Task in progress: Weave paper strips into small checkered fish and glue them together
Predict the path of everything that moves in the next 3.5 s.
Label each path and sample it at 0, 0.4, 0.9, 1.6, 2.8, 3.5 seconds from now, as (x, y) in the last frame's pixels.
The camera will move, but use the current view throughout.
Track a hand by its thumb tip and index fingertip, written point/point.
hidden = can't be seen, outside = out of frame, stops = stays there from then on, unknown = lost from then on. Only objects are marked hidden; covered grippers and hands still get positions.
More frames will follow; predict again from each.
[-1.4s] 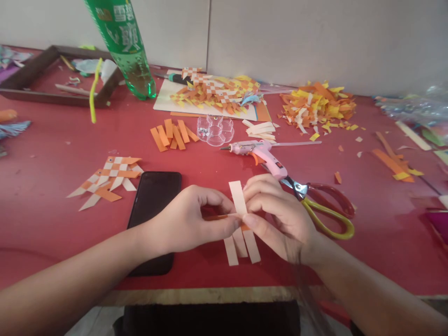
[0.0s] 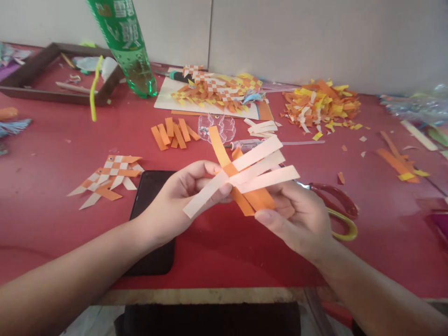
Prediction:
orange and cream partly woven paper strips: (242, 179) (243, 191) (238, 191) (236, 186) (244, 194) (242, 187)
left hand: (234, 186)/(225, 183) (232, 193)/(238, 196) (244, 199)/(249, 207) (244, 192)/(245, 198) (243, 206)/(236, 207) (241, 198)/(231, 197)
right hand: (255, 210)/(252, 198) (256, 199)/(253, 200) (260, 195)/(256, 191) (250, 212)/(247, 211) (244, 209)/(240, 212) (260, 198)/(250, 193)

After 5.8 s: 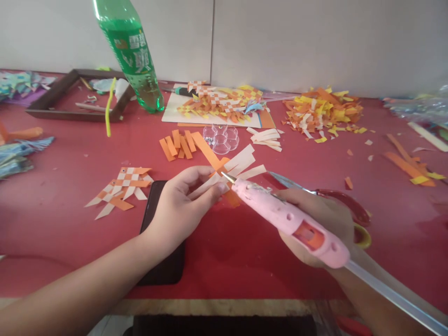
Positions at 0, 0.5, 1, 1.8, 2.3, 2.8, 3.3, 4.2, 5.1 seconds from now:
orange and cream partly woven paper strips: (225, 175) (225, 175) (225, 176) (224, 177) (223, 174) (219, 172) (212, 165) (250, 215) (248, 226)
pink hot glue gun: hidden hidden (290, 217) (288, 217) (289, 216) (289, 215) (337, 157) (277, 160) (277, 160)
left hand: (227, 184)/(218, 179) (228, 187)/(221, 182) (227, 186)/(223, 183) (227, 184)/(219, 180) (223, 181)/(213, 177) (220, 179)/(212, 175) (212, 170)/(204, 166) (248, 223)/(249, 220) (252, 223)/(255, 215)

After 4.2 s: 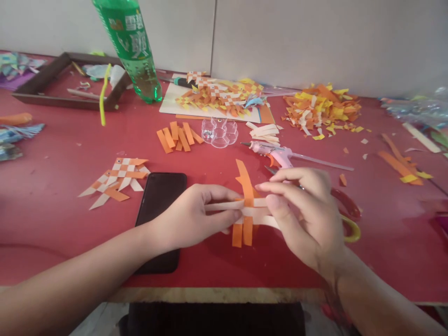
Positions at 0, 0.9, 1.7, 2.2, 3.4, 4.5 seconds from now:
orange and cream partly woven paper strips: (246, 207) (243, 218) (242, 230) (250, 197) (248, 203) (243, 225)
left hand: (244, 215)/(245, 212) (248, 214)/(251, 207) (246, 219)/(240, 188) (243, 197)/(228, 177) (244, 202)/(233, 186) (245, 212)/(249, 207)
right hand: (273, 194)/(263, 186) (257, 222)/(248, 220) (255, 209)/(255, 215) (265, 195)/(264, 199) (263, 201)/(266, 205) (255, 216)/(257, 219)

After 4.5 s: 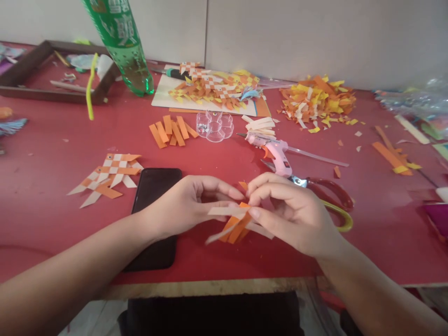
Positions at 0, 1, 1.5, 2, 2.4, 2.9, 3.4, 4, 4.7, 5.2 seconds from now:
orange and cream partly woven paper strips: (239, 218) (231, 181) (224, 174) (227, 167) (227, 169) (227, 170) (227, 170) (229, 172) (242, 197) (243, 201)
pink hot glue gun: (272, 146) (307, 132) (322, 127) (316, 185) (285, 193) (288, 195) (289, 195) (287, 140) (269, 151) (269, 151)
left hand: (241, 206)/(245, 200) (223, 175)/(218, 166) (218, 167)/(209, 170) (218, 166)/(214, 162) (221, 170)/(219, 166) (222, 173)/(220, 167) (222, 173)/(219, 168) (219, 167)/(218, 165) (237, 194)/(236, 197) (241, 199)/(237, 202)

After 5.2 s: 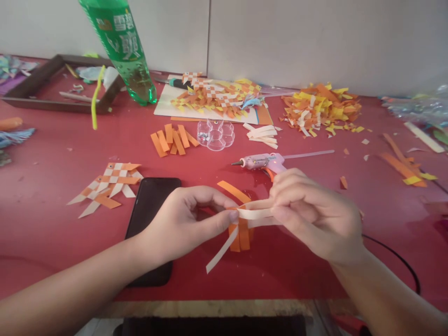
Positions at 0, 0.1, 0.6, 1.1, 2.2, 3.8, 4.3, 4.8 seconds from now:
orange and cream partly woven paper strips: (243, 217) (244, 219) (240, 221) (239, 221) (243, 214) (221, 175) stops
pink hot glue gun: (268, 163) (268, 163) (268, 163) (268, 163) (268, 163) hidden (299, 220) (301, 220)
left hand: (241, 214)/(237, 216) (243, 217)/(239, 215) (242, 211)/(240, 215) (244, 214)/(240, 221) (240, 208)/(237, 214) (222, 190)/(214, 187) stops
right hand: (273, 205)/(275, 214) (272, 204)/(275, 214) (271, 209)/(285, 221) (270, 205)/(293, 202) (266, 197)/(280, 184) unknown

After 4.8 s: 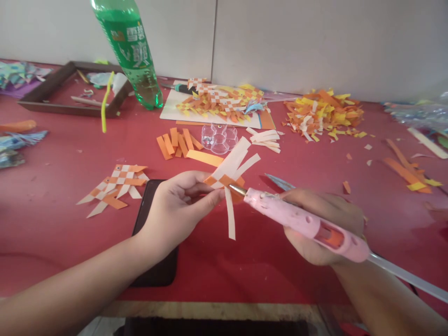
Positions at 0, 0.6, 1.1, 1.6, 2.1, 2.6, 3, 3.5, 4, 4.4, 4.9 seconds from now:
orange and cream partly woven paper strips: (227, 179) (227, 179) (225, 177) (223, 174) (243, 196) (246, 200) (244, 200) (246, 204) (241, 201) stops
pink hot glue gun: (305, 224) (306, 224) (290, 188) (280, 167) (275, 163) stops
left hand: (226, 191)/(220, 192) (225, 191)/(220, 192) (221, 187)/(213, 191) (219, 186)/(215, 186) (238, 209)/(234, 200) (243, 214)/(239, 208) (246, 213)/(235, 202) (247, 216)/(233, 190) (247, 214)/(226, 191) (247, 214)/(231, 197) (238, 200)/(241, 202)

